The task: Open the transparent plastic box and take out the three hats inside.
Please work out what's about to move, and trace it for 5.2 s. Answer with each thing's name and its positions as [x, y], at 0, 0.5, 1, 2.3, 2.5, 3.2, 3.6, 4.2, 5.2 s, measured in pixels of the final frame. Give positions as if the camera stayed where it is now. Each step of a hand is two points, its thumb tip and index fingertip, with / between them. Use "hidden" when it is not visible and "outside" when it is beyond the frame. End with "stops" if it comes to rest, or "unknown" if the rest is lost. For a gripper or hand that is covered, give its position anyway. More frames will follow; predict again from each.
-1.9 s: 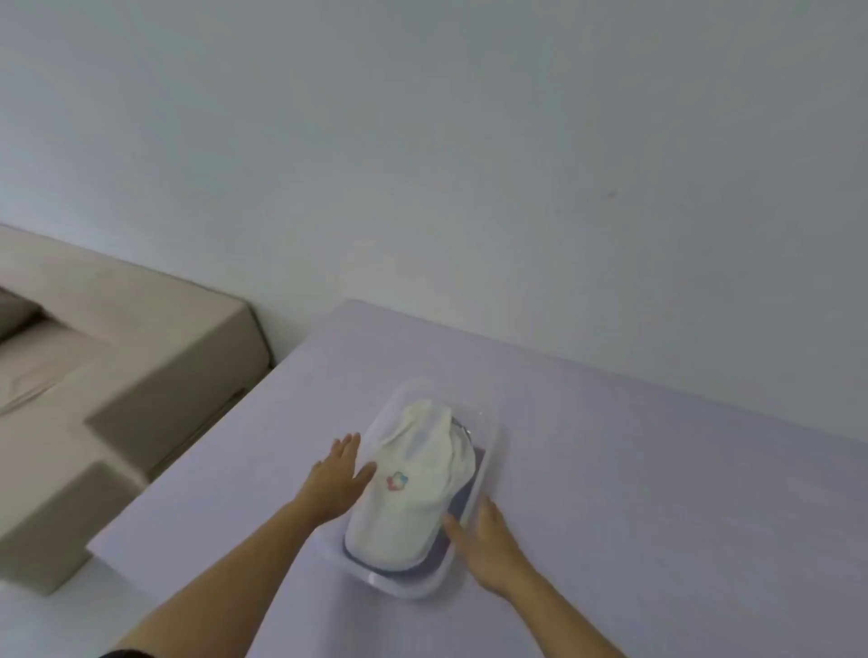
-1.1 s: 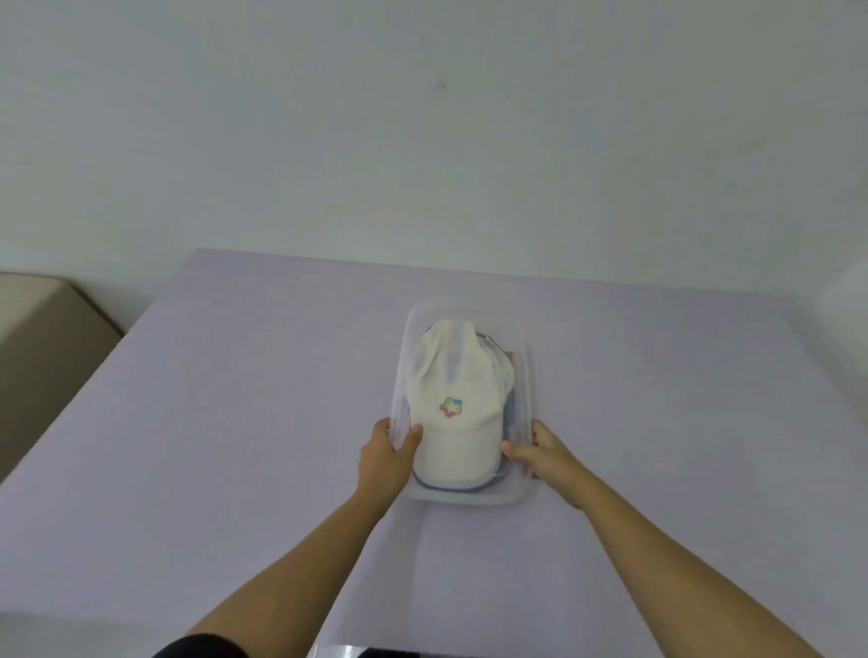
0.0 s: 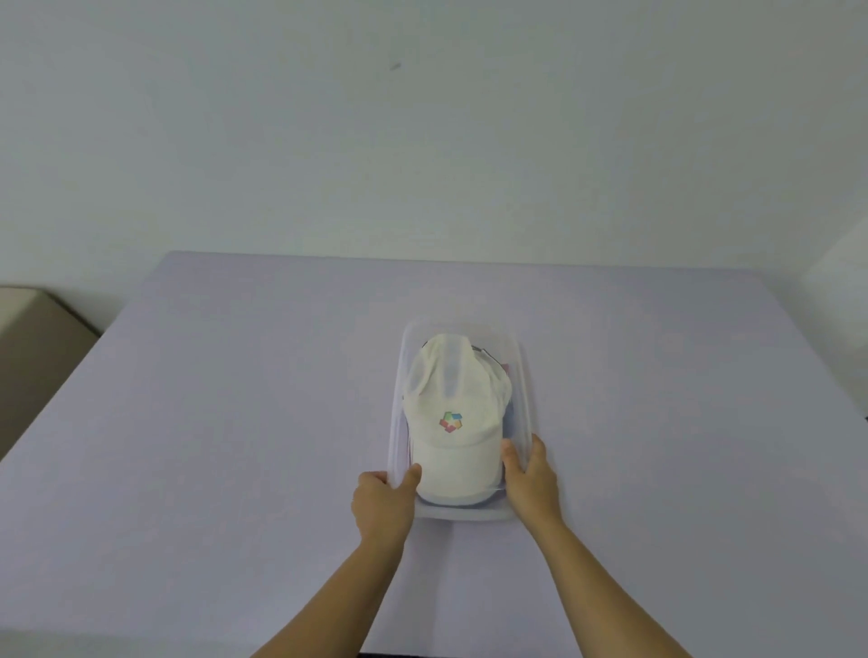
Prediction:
transparent plastic lid: [460, 418] [460, 416] [461, 415] [335, 411] [339, 417] stops
white cap with colorful logo: [456, 418] [456, 418] [458, 416] [455, 416] [455, 416] [455, 416] [448, 412] [476, 376] [583, 345]
left hand: [413, 465]/[394, 482] [413, 465]/[383, 488] [412, 463]/[392, 482] [269, 455]/[263, 438] [282, 469]/[274, 453] [337, 431]/[312, 409] [404, 404]/[399, 399] [399, 402]/[392, 391] [407, 406]/[390, 392]
right hand: [507, 439]/[531, 430] [509, 439]/[533, 430] [509, 438]/[533, 431] [522, 459]/[535, 425] [523, 462]/[536, 426] [475, 428]/[506, 418] [453, 422]/[480, 420] [526, 351]/[523, 326] [516, 346]/[518, 349]

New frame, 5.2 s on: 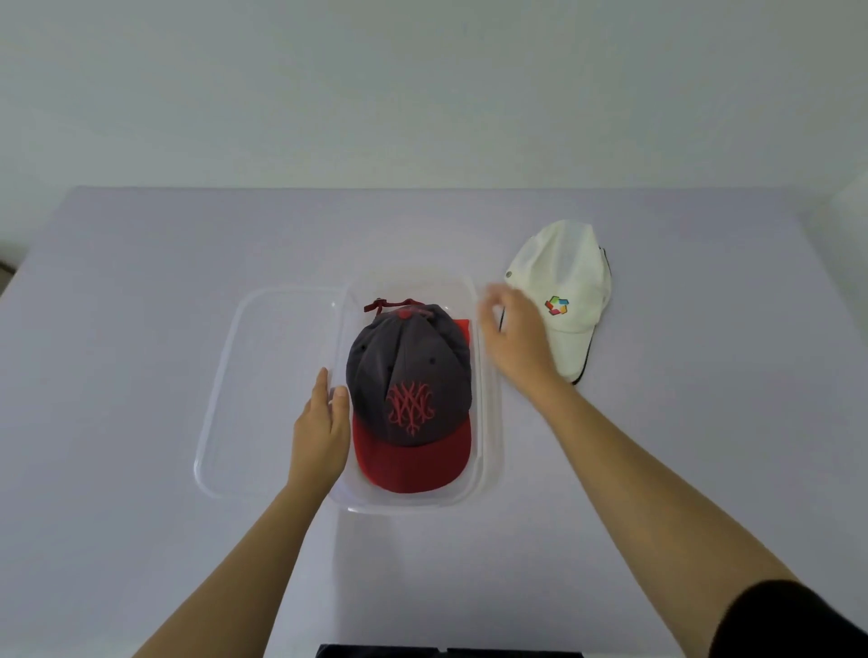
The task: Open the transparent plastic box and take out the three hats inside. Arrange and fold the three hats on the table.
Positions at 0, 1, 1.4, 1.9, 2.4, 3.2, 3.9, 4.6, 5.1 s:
dark gray cap with maroon brim: [410, 393] [542, 382] [588, 444] [592, 481] stops
red cap with black patch: [462, 330] [462, 330] [462, 330] [462, 330] [407, 390] [414, 378] [564, 299] [709, 354] [714, 346]
left hand: [339, 386]/[324, 365] [517, 350]/[500, 343] [564, 409]/[547, 416] [435, 386]/[399, 360] [422, 411]/[371, 412] [439, 415]/[363, 377] [597, 347]/[503, 301] [712, 382]/[650, 356] [673, 419]/[675, 387]
right hand: [472, 308]/[478, 309] [584, 313]/[624, 295] [609, 389]/[628, 374] [508, 386]/[516, 354] [466, 412]/[487, 371] [482, 432]/[496, 373] [620, 377]/[631, 338] [738, 398]/[740, 396] [714, 479]/[692, 439]

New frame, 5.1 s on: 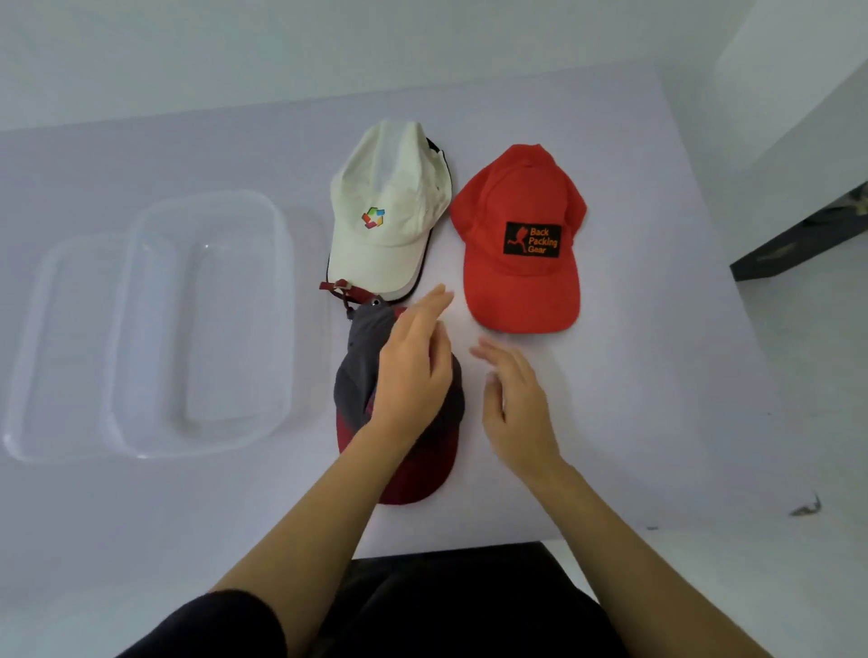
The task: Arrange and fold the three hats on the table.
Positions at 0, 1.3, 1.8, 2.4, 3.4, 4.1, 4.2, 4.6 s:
dark gray cap with maroon brim: [393, 403] [368, 335] [335, 303] [363, 277] [368, 283] [352, 283] [356, 287] [362, 297]
left hand: [436, 324]/[442, 291] [341, 418]/[388, 365] [321, 380]/[332, 322] [332, 359]/[314, 287] [339, 368]/[302, 289] [322, 364]/[284, 287] [314, 364]/[279, 288] [259, 379]/[239, 264]
right hand: [493, 380]/[474, 343] [430, 406]/[442, 327] [409, 366]/[400, 310] [417, 359]/[425, 271] [408, 365]/[449, 283] [403, 363]/[425, 276] [404, 369]/[430, 278] [420, 381]/[408, 301]

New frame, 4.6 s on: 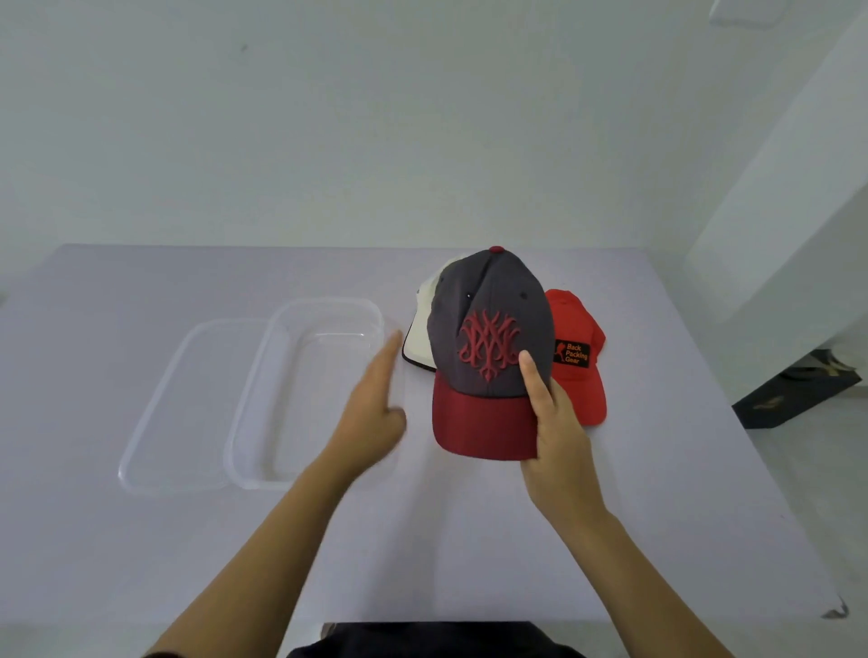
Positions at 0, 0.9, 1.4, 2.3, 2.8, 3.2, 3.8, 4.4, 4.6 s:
dark gray cap with maroon brim: [490, 353] [459, 388] [464, 421] [455, 423] stops
red cap with black patch: [575, 354] [575, 354] [575, 354] [575, 354] [575, 354] [561, 357] [582, 328] [583, 328] [583, 318]
left hand: [393, 412]/[400, 332] [448, 294]/[470, 318] [465, 352]/[464, 353] [450, 337]/[440, 321] [533, 427]/[531, 381] [543, 410]/[535, 373] [550, 402]/[551, 349] [552, 374]/[546, 328] [555, 373]/[552, 330]
right hand: [513, 421]/[531, 349] [511, 332]/[506, 313] [473, 375]/[461, 375] [509, 364]/[513, 352] [580, 436]/[596, 393] [583, 430]/[591, 396] [605, 396]/[623, 353] [603, 376]/[619, 334] [600, 365]/[614, 320]

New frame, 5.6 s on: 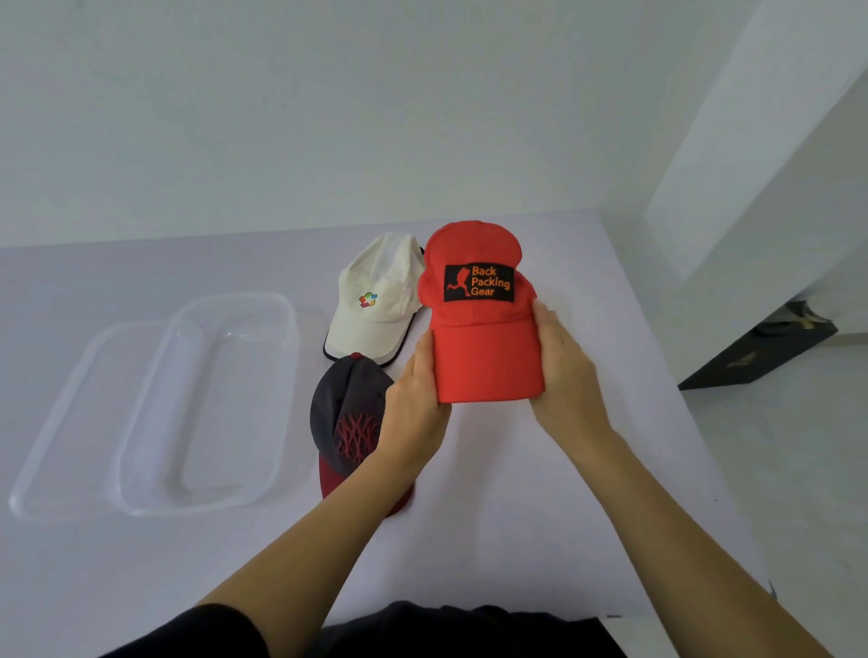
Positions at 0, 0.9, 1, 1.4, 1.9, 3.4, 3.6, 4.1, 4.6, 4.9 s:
red cap with black patch: [480, 309] [470, 305] [469, 307] [464, 318] [472, 370] [481, 390] [481, 384] [481, 444] [490, 445] [489, 442]
left hand: [442, 375]/[432, 322] [442, 363]/[435, 320] [441, 362]/[433, 320] [428, 367]/[413, 325] [410, 318]/[440, 321] [411, 311]/[434, 319] [421, 313]/[438, 328] [442, 381]/[447, 389] [466, 385]/[458, 392] [462, 373]/[465, 392]
right hand: [527, 351]/[534, 296] [484, 352]/[490, 316] [483, 354]/[490, 316] [530, 337]/[513, 329] [520, 345]/[496, 331] [547, 330]/[536, 351] [552, 330]/[533, 343] [533, 371]/[522, 359] [533, 412]/[523, 399] [522, 400]/[507, 394]

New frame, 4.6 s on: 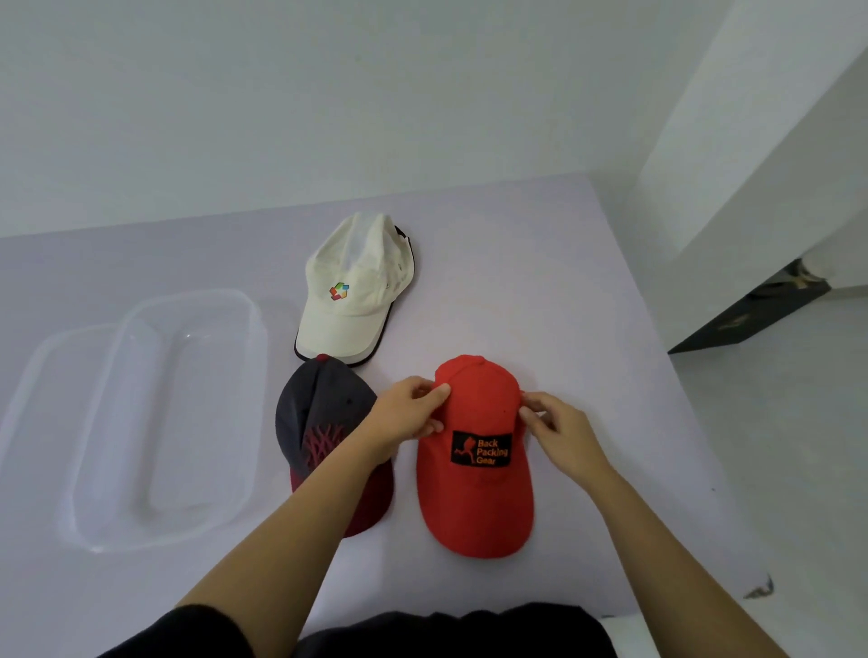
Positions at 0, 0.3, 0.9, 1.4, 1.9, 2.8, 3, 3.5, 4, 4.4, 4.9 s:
white cap with colorful logo: [353, 286] [353, 286] [353, 286] [353, 286] [353, 286] [353, 286] [353, 286] [353, 286] [353, 286] [353, 286] [336, 262]
red cap with black patch: [475, 453] [474, 451] [459, 436] [462, 439] [458, 427] [469, 439] [468, 442] [462, 443] [448, 451] stops
left hand: [447, 387]/[440, 392] [442, 374]/[447, 393] [434, 362]/[420, 355] [440, 358]/[444, 369] [420, 340]/[423, 361] [426, 357]/[422, 384] [414, 339]/[411, 361] [431, 364]/[435, 384] [322, 287]/[331, 290] [288, 308]/[308, 303] [298, 334]/[319, 273]
right hand: [521, 411]/[510, 396] [509, 398]/[493, 390] [509, 397]/[514, 376] [491, 405]/[489, 403] [490, 370]/[483, 387] [497, 371]/[492, 396] [499, 373]/[501, 396] [476, 381]/[477, 374] [439, 302]/[441, 279] [372, 327]/[353, 298] [358, 352]/[350, 283]

